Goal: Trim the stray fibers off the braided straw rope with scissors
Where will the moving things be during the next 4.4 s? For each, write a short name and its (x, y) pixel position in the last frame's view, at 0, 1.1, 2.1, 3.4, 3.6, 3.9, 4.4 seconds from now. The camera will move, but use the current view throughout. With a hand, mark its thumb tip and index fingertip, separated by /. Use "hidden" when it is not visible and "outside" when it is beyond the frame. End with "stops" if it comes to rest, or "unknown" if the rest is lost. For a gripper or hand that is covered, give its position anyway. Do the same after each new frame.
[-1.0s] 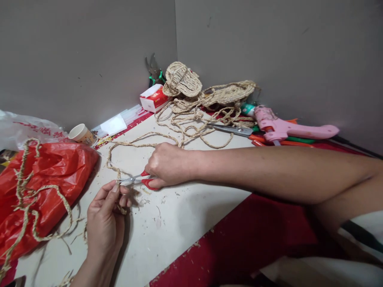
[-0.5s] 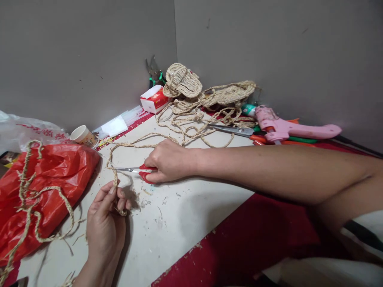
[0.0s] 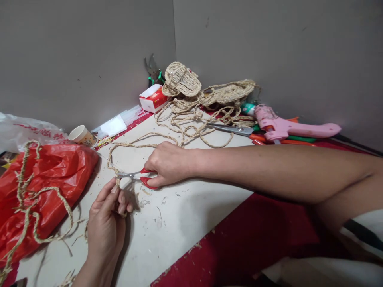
small red-handled scissors: (136, 176) (137, 174) (135, 164) (135, 178) stops
right hand: (147, 181)/(156, 174) (146, 179)/(156, 177) (144, 172)/(153, 170) (145, 183)/(152, 171) (146, 181)/(153, 168) (147, 179)/(153, 166) (145, 183)/(154, 172)

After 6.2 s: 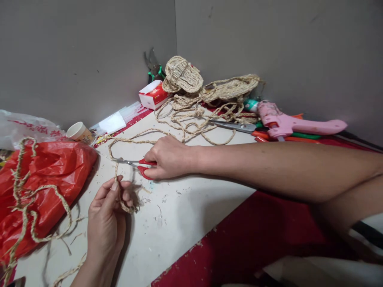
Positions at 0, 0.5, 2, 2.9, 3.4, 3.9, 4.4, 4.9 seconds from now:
small red-handled scissors: (135, 163) (135, 170) (138, 181) (121, 164) (124, 188) (141, 172) (148, 164) (148, 167)
braided straw rope: (116, 175) (110, 174) (123, 177) (120, 177) (119, 180) (134, 177) (143, 171) (147, 177)
left hand: (122, 184)/(119, 179) (119, 183)/(114, 180) (130, 186)/(123, 186) (127, 181)/(121, 178) (132, 185)/(126, 177) (142, 174)/(143, 177) (147, 171)/(145, 166) (147, 175)/(148, 168)
right hand: (145, 171)/(154, 168) (148, 174)/(158, 170) (149, 184)/(157, 174) (126, 178)/(143, 178) (123, 203)/(143, 205) (133, 177)/(153, 188) (143, 168)/(156, 182) (141, 168)/(156, 184)

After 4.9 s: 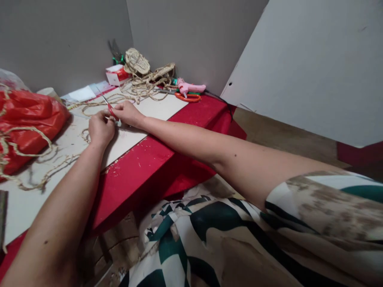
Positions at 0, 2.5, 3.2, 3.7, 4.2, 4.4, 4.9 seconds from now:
small red-handled scissors: (109, 107) (100, 109) (98, 108) (95, 107) (101, 93) (99, 95) (103, 92)
braided straw rope: (111, 119) (97, 115) (96, 116) (95, 115) (97, 114) (95, 114) (99, 114)
right hand: (105, 108)/(116, 119) (97, 114)/(99, 113) (97, 115)/(107, 122) (95, 115)/(106, 123) (91, 96)/(103, 112) (89, 94)/(102, 112) (96, 99)/(111, 111)

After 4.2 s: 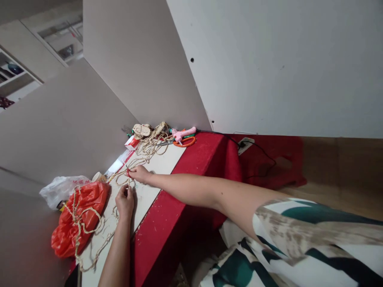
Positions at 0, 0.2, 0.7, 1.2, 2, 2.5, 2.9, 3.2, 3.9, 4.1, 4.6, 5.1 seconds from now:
small red-handled scissors: (127, 171) (127, 172) (128, 170) (126, 174) (124, 179) (126, 184) (129, 181) (127, 186) (127, 172) (129, 173) (133, 166) (134, 165)
left hand: (131, 187)/(127, 183) (130, 188)/(125, 184) (130, 187)/(130, 186) (132, 187)/(131, 184) (132, 188)/(132, 190) (137, 188)/(133, 185) (135, 188)/(138, 188) (134, 192)/(136, 191) (132, 188)/(133, 189) (132, 186)/(132, 185) (130, 184)/(127, 181) (130, 184)/(128, 181)
right hand: (122, 176)/(131, 181) (121, 175)/(130, 182) (125, 176)/(136, 179) (125, 180)/(136, 180) (124, 185)/(134, 186) (127, 190)/(136, 191) (129, 187)/(139, 186) (128, 192)/(138, 191) (123, 177)/(135, 179) (124, 178)/(138, 177) (131, 170)/(139, 173) (128, 167)/(135, 171)

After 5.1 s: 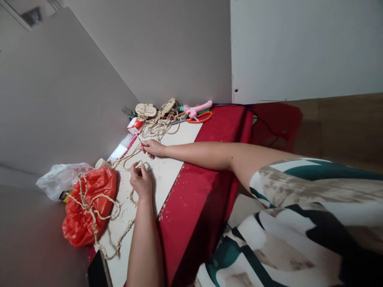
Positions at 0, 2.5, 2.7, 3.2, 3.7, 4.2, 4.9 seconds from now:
small red-handled scissors: (142, 146) (139, 127) (148, 133) (154, 162) (152, 162) (150, 161) (149, 161)
right hand: (136, 149)/(145, 153) (135, 128)/(142, 131) (142, 136)/(150, 137) (159, 164)/(162, 160) (158, 164)/(161, 160) (156, 164)/(157, 158) (155, 162)/(155, 160)

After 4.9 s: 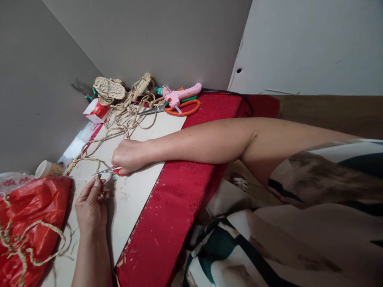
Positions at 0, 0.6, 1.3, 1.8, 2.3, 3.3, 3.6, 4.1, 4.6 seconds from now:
small red-handled scissors: (110, 170) (109, 167) (111, 172) (115, 174) (117, 172) (115, 175) (116, 176) stops
braided straw rope: (98, 174) (96, 175) (97, 180) (93, 184) (92, 182) (97, 178) stops
left hand: (102, 180)/(99, 178) (102, 181)/(96, 179) (102, 185)/(93, 186) (97, 187)/(92, 185) (94, 186)/(96, 188) (104, 184)/(101, 184) (105, 185)/(104, 184) stops
right hand: (120, 171)/(120, 166) (119, 168)/(123, 164) (119, 173)/(123, 169) (125, 175)/(129, 170) (125, 174)/(131, 168) (124, 176)/(126, 167) (125, 177)/(128, 169) (128, 174)/(132, 169) (126, 177)/(132, 170)

